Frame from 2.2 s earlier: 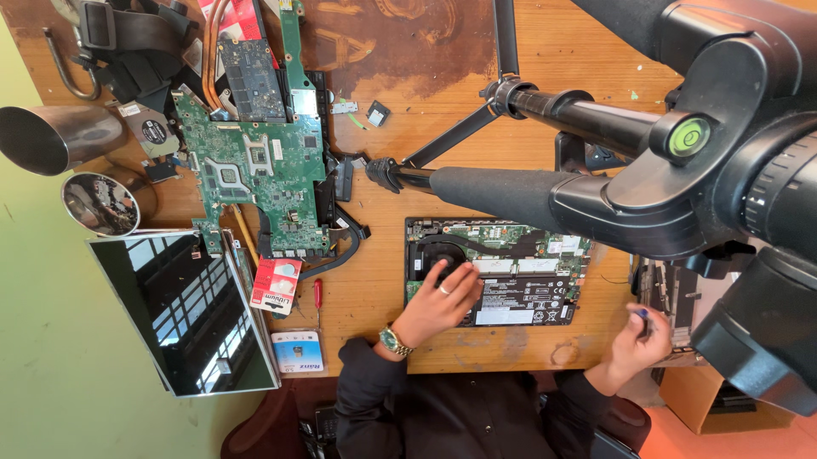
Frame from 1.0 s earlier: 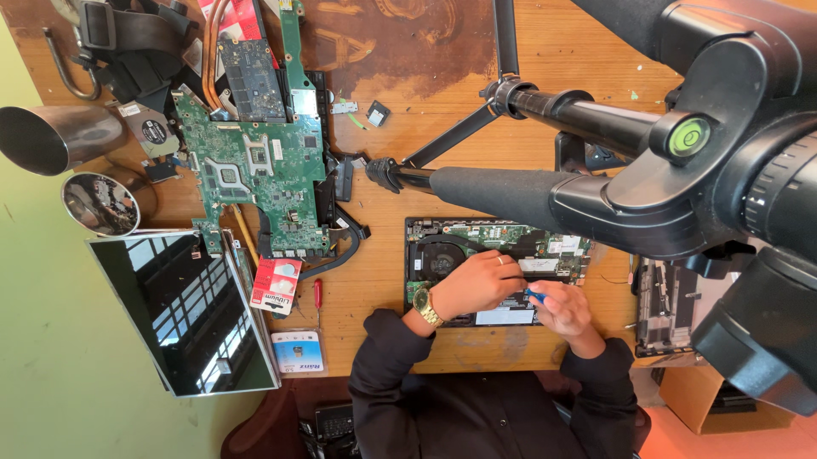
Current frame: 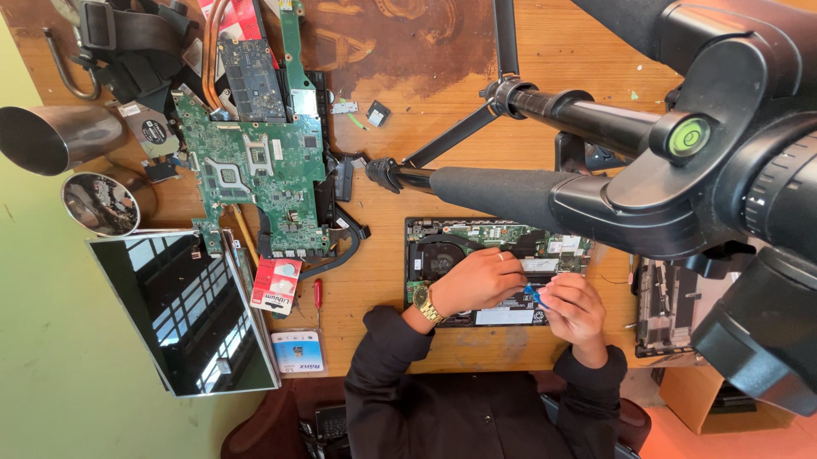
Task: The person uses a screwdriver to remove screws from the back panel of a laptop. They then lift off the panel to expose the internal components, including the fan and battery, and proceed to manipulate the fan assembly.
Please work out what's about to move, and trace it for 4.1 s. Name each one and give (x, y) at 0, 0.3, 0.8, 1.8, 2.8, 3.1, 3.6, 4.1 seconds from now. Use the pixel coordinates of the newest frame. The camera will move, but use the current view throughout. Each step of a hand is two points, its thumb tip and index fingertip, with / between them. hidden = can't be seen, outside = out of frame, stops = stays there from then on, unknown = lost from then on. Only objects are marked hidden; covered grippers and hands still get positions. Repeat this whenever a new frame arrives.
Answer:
blue-handled screwdriver: (535, 295) (536, 296) (531, 296) (528, 298) (538, 281) (542, 264) stops
black laptop with exposed fan and battery: (495, 272) (495, 272) (495, 272) (495, 272) (497, 255) (499, 246) stops
left hand: (518, 293)/(522, 284) (518, 293)/(521, 286) (516, 293)/(521, 285) (516, 292)/(516, 284) (522, 273)/(521, 265) (531, 259)/(527, 250) stops
right hand: (538, 300)/(544, 295) (533, 304)/(540, 301) (530, 301)/(538, 296) (520, 300)/(532, 290) (520, 275)/(531, 267) (523, 261)/(536, 252) (522, 269)/(539, 261) (528, 272)/(540, 262)

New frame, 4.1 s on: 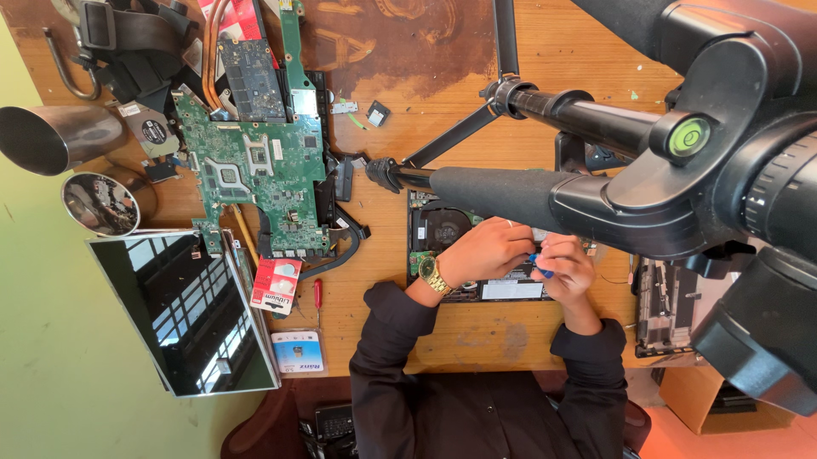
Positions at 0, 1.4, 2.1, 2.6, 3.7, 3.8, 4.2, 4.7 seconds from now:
right hand: (527, 271)/(540, 261) (539, 281)/(551, 268) (545, 276)/(546, 263) (539, 279)/(544, 267) (539, 273)/(542, 267) (546, 274)/(546, 262) (540, 275)/(541, 265) (534, 281)/(541, 270)

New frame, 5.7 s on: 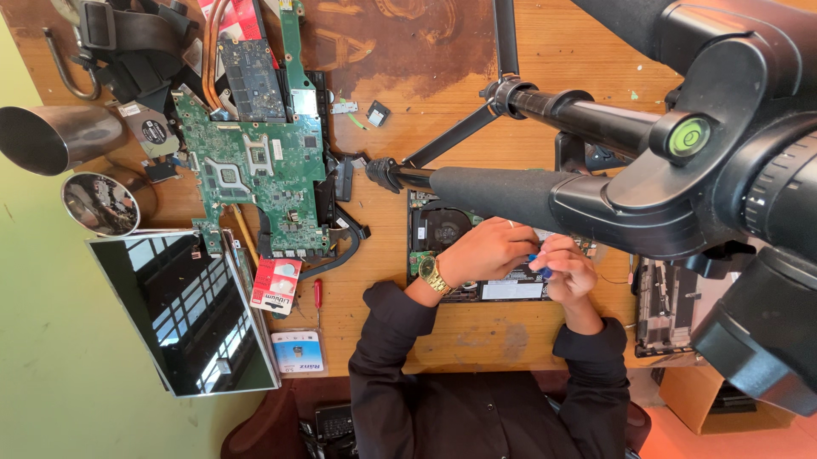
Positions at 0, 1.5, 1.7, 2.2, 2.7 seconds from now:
blue-handled screwdriver: (539, 265) (616, 297) (622, 318) (595, 322) (561, 323)
right hand: (543, 272)/(545, 263) (625, 297)/(635, 288) (639, 329)/(650, 321) (605, 330)/(616, 330) (565, 328)/(575, 329)

